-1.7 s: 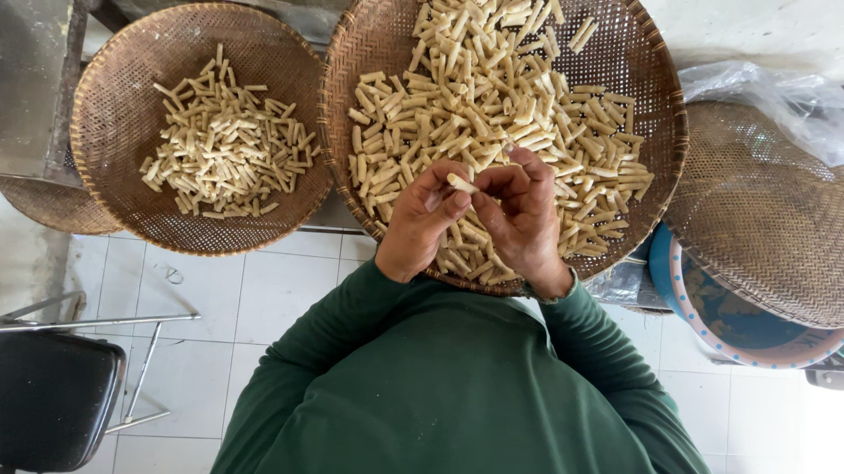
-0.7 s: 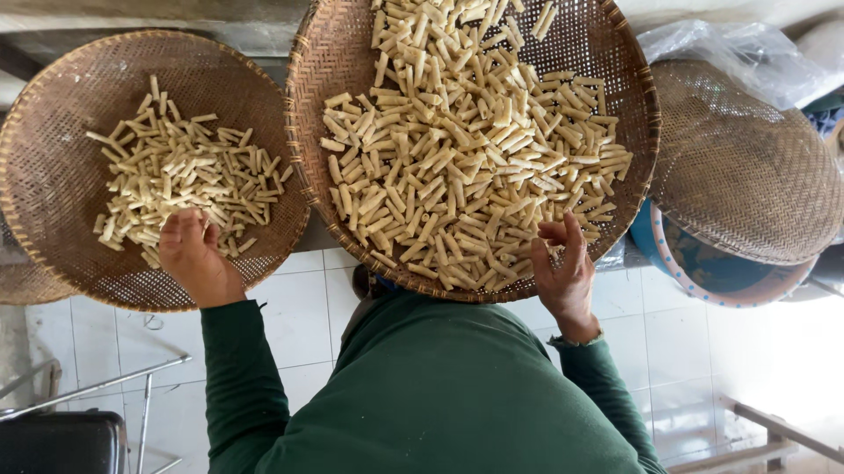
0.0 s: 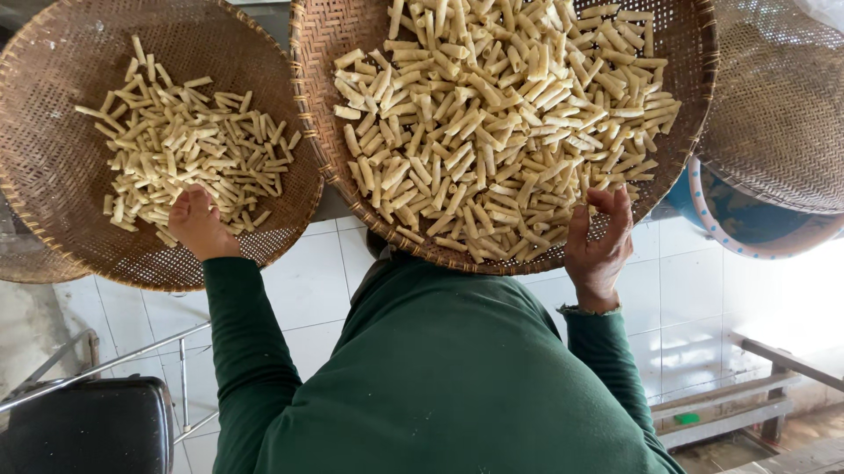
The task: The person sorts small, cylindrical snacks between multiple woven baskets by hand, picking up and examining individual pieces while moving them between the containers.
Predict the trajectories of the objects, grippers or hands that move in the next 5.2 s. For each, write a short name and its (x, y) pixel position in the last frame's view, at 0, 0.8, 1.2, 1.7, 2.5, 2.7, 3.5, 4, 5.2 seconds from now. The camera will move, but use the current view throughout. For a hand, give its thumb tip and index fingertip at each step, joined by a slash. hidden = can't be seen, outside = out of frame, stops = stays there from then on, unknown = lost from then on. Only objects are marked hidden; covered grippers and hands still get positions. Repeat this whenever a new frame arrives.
pale cylindrical snack piece: hidden (461, 84) (456, 166) (499, 193) (530, 191) stops
left hand: (195, 185)/(195, 188) (191, 193)/(152, 187) (402, 212)/(408, 184) (495, 206)/(502, 193) (510, 183)/(519, 177) (511, 182)/(520, 174) (516, 185)/(525, 183) stops
right hand: (583, 207)/(625, 187) (466, 91)/(485, 25) (467, 180)/(498, 102) (514, 211)/(546, 146) (558, 216)/(544, 185) (557, 214)/(552, 189) (577, 215)/(566, 195) (579, 214)/(559, 196) (576, 205)/(551, 188)

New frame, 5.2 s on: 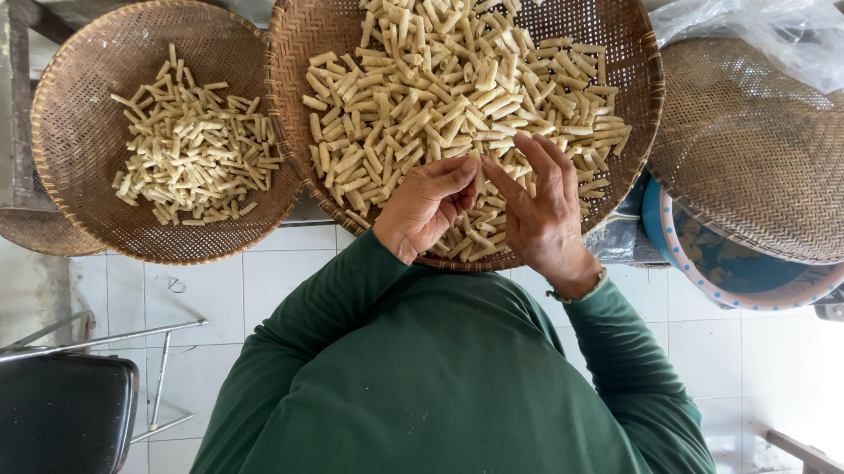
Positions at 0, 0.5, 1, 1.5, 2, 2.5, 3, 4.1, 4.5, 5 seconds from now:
pale cylindrical snack piece: (479, 171) (474, 162) (467, 160) (459, 166) (443, 182) (432, 181) (436, 179) hidden hidden hidden
left hand: (464, 164)/(476, 165) (460, 162)/(473, 156) (455, 166)/(454, 151) (450, 175)/(444, 141) (444, 192)/(427, 145) (435, 189)/(416, 147) (436, 188)/(413, 149) (221, 179)/(191, 176) (216, 180)/(190, 187) (361, 97)/(350, 82)
right hand: (519, 185)/(490, 162) (483, 184)/(519, 155) (478, 182)/(513, 151) (476, 185)/(504, 147) (461, 197)/(487, 159) (451, 199)/(476, 156) (453, 199)/(482, 150) (530, 212)/(563, 182) (539, 215)/(576, 183) (521, 215)/(561, 180)

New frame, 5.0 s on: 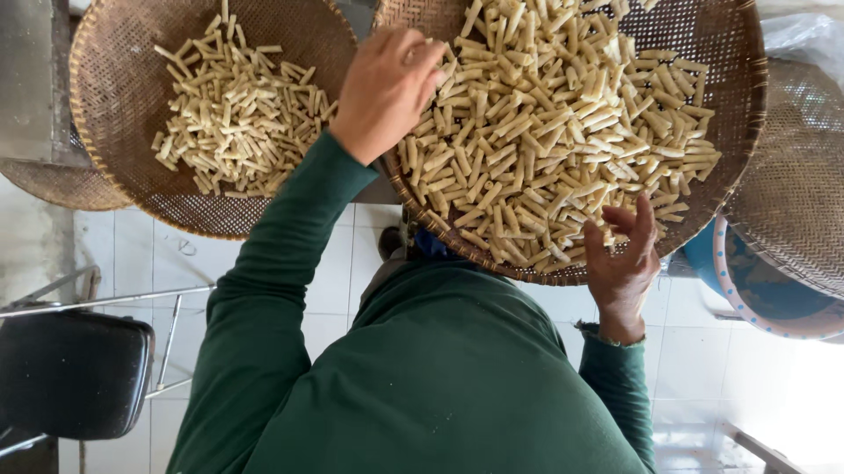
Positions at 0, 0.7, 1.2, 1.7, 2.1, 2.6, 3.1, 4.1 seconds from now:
handful of pale snack sticks: hidden hidden hidden hidden (527, 134) (516, 82) (400, 64) hidden
handful of pale snack sticks: hidden hidden hidden hidden (557, 141) (616, 121) (571, 115) hidden
left hand: (438, 77)/(430, 59) (439, 93)/(444, 73) (525, 185)/(555, 133) (506, 184)/(529, 130) (504, 189)/(543, 120) (514, 107)/(533, 65) (387, 61)/(414, 28) (191, 121)/(185, 107)
right hand: (588, 223)/(646, 194) (600, 230)/(669, 196) (547, 194)/(636, 141) (526, 175)/(621, 121) (515, 170)/(589, 94) (611, 114)/(652, 67) (586, 100)/(587, 51) (504, 45)/(518, 2)

